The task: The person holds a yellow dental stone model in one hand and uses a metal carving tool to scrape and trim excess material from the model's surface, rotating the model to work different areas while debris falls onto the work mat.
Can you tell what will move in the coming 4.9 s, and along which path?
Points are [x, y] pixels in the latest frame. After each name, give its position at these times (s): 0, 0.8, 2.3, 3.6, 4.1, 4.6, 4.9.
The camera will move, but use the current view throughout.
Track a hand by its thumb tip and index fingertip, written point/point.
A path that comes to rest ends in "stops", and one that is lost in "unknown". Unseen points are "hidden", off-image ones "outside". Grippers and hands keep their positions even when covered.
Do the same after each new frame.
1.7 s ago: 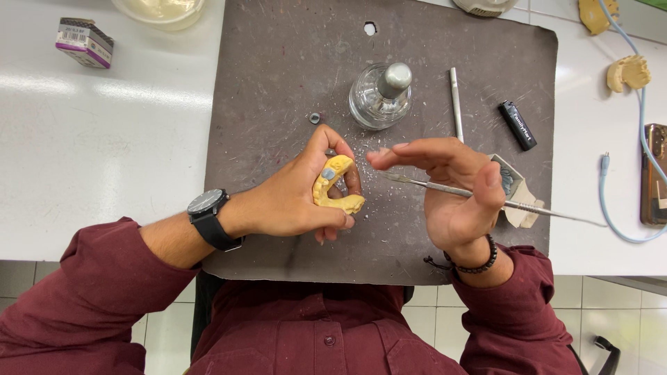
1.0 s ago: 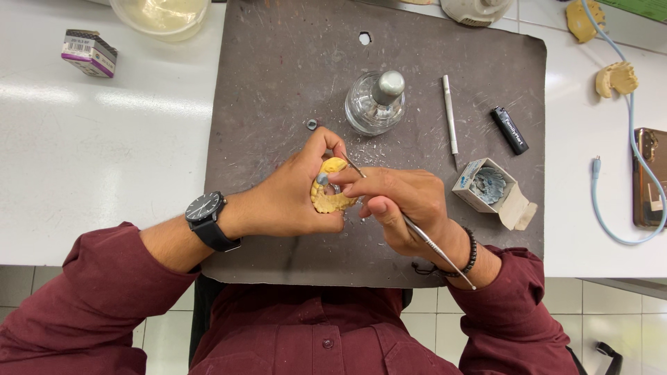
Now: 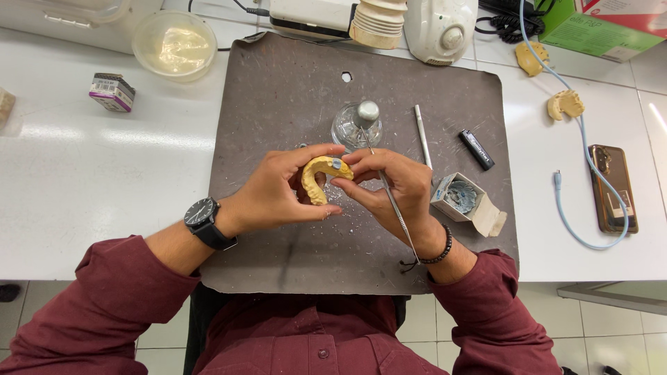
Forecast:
yellow dental model with blue wax tooth: [321, 172] [316, 191] [323, 196] [320, 194] [316, 186] [316, 185] [319, 193]
metal carving tool: [393, 200] [415, 209] [415, 226] [409, 229] [419, 208] [443, 199] [428, 211]
left hand: [334, 213]/[343, 149] [335, 221]/[330, 181] [353, 245]/[342, 197] [352, 232]/[342, 196] [319, 195]/[336, 185] [326, 208]/[328, 162] [347, 219]/[330, 175]
right hand: [336, 180]/[351, 164] [355, 192]/[361, 180] [357, 195]/[371, 190] [350, 202]/[363, 201] [354, 202]/[361, 194] [378, 184]/[389, 184] [359, 196]/[374, 193]

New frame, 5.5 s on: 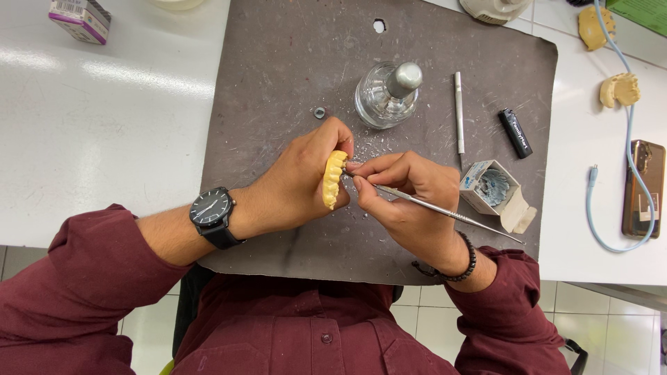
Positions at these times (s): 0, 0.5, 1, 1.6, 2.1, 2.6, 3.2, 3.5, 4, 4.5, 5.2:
yellow dental model with blue wax tooth: [333, 177] [332, 173] [332, 170] [336, 180] [334, 177] [334, 177] [332, 171] [331, 165] [329, 154] [322, 148] [352, 120]
metal carving tool: [434, 207] [431, 213] [431, 210] [435, 211] [429, 216] [430, 216] [491, 202] [502, 201] [489, 200] outside [515, 353]
left hand: [349, 186]/[342, 152] [348, 193]/[342, 153] [346, 202]/[344, 157] [346, 200]/[345, 161] [347, 203]/[346, 161] [350, 207]/[348, 165] [361, 218]/[353, 160] [367, 211]/[349, 146] [321, 178]/[353, 155] [312, 90]/[365, 138] [344, 56]/[386, 118]
right hand: [360, 179]/[374, 181] [358, 180]/[374, 184] [357, 182]/[373, 186] [357, 186]/[373, 187] [351, 191]/[368, 190] [354, 190]/[370, 189] [406, 163]/[416, 157] [436, 167]/[398, 155] [476, 177]/[416, 176] outside/[409, 374] [410, 296]/[433, 284]

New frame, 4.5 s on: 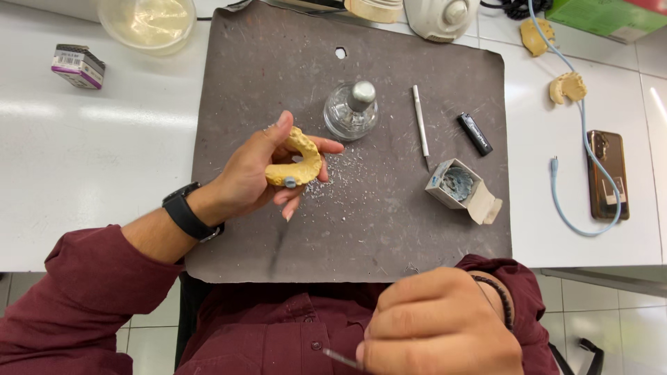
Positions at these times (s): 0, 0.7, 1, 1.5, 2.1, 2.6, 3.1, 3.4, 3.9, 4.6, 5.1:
yellow dental model with blue wax tooth: [300, 162] [323, 135] [327, 147] [325, 162] [323, 151] [320, 164] [315, 200] [316, 199] [316, 200] [314, 201] [314, 205]
metal carving tool: [401, 371] [465, 318] [394, 201] [410, 197] [398, 196] [392, 199] [401, 196] [398, 194] [395, 192] stops
left hand: [284, 111]/[340, 150] [308, 80]/[354, 130] [307, 98]/[351, 137] [314, 115]/[345, 159] [302, 99]/[349, 145] [289, 89]/[346, 162] [303, 102]/[337, 208] [304, 103]/[333, 206] [306, 104]/[334, 201] [307, 105]/[335, 204] [308, 110]/[329, 202]
right hand: [381, 372]/[380, 350] [375, 279]/[390, 264] [344, 173]/[352, 161] [342, 178]/[355, 177] [347, 166]/[353, 157] [336, 174]/[343, 166] [336, 192]/[349, 191] [335, 187]/[345, 188] [335, 190]/[345, 189] [335, 192]/[345, 191] [334, 197]/[344, 195]

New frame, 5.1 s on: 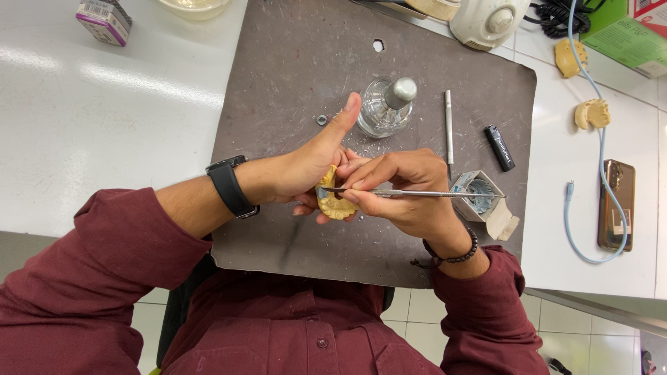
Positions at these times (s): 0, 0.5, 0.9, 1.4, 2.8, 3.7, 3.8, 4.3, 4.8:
metal carving tool: [413, 193] [418, 197] [419, 193] [420, 193] [408, 201] [423, 212] [423, 208] [419, 203] [428, 204]
left hand: [342, 99]/[345, 198] [338, 91]/[344, 190] [333, 92]/[348, 195] [337, 95]/[347, 199] [349, 111]/[342, 198] [327, 98]/[353, 205] [326, 96]/[351, 205] [341, 104]/[342, 207] [327, 96]/[340, 198]

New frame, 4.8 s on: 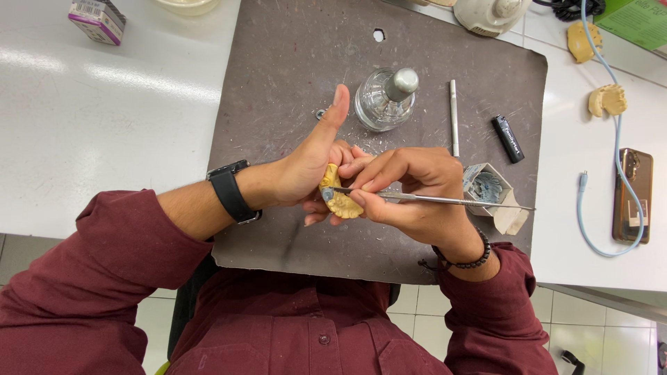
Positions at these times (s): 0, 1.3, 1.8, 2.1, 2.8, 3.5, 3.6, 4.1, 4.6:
yellow dental model with blue wax tooth: [338, 196] [340, 196] [344, 197] [344, 197] [343, 203] [374, 169] [376, 144] [348, 148] [338, 133]
metal carving tool: [432, 199] [433, 193] [433, 185] [433, 186] [433, 189] [480, 168] [499, 161] [461, 222] [410, 231]
left hand: [325, 90]/[342, 194] [332, 92]/[353, 203] [341, 94]/[358, 199] [343, 96]/[357, 202] [346, 101]/[355, 203] [338, 97]/[389, 174] [365, 112]/[387, 154] [340, 111]/[361, 128] [322, 89]/[354, 116]
right hand: [357, 193]/[373, 194] [363, 192]/[376, 194] [365, 188]/[378, 189] [366, 188]/[379, 190] [365, 195]/[377, 195] [412, 144]/[431, 149] [432, 129]/[447, 137] [425, 180]/[408, 146] [347, 199]/[357, 169]

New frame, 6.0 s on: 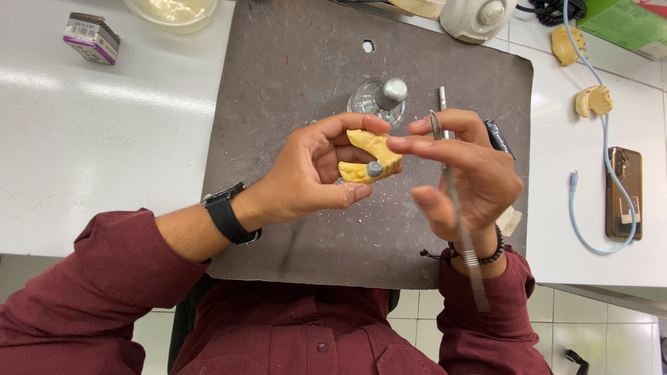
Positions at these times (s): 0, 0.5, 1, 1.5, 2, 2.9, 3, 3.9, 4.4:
yellow dental model with blue wax tooth: [373, 156] [363, 136] [360, 133] [360, 135] [359, 136] [360, 143] stops
metal carving tool: [459, 214] [472, 198] [456, 212] [456, 210] [452, 220] [451, 227] [455, 225] [452, 229] [455, 224]
left hand: [364, 191]/[386, 128] [375, 181]/[357, 100] [371, 174]/[355, 95] [371, 174]/[355, 102] [370, 177]/[355, 104] [368, 183]/[358, 110] [369, 185]/[359, 113] [370, 183]/[357, 108] [368, 182]/[356, 107]
right hand: [396, 174]/[412, 149] [408, 169]/[417, 156] [388, 168]/[411, 169] [385, 168]/[407, 171] [384, 172]/[407, 176] [384, 180]/[407, 183] stops

